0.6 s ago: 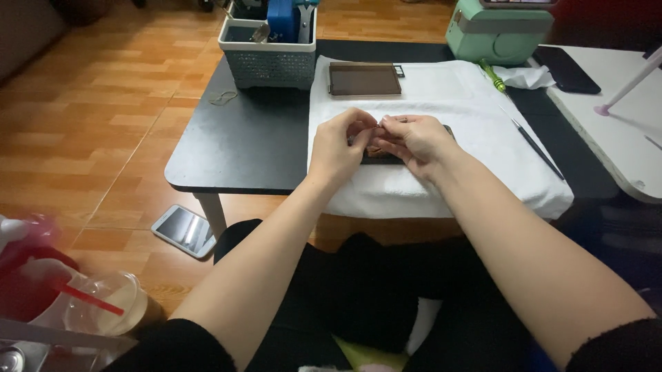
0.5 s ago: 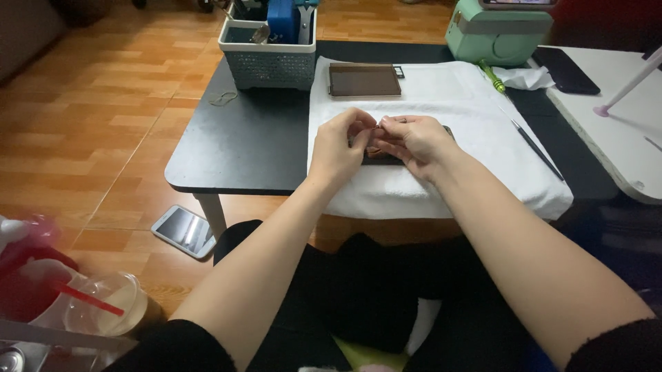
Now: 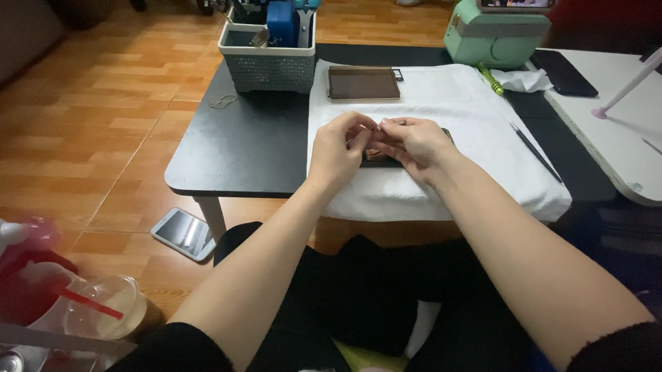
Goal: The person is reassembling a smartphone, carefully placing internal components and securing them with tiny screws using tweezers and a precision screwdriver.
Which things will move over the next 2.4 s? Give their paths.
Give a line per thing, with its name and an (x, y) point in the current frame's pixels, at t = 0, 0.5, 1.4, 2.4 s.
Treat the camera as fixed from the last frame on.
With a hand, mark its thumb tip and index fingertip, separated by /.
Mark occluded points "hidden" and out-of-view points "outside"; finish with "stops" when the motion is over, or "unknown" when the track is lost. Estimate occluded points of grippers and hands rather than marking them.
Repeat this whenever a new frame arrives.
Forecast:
left hand: (366, 131)/(375, 125) (361, 127)/(370, 122) (353, 124)/(362, 117) (356, 125)/(362, 117)
right hand: (378, 118)/(377, 125) (380, 117)/(378, 122) (370, 111)/(366, 120) (364, 108)/(363, 118)

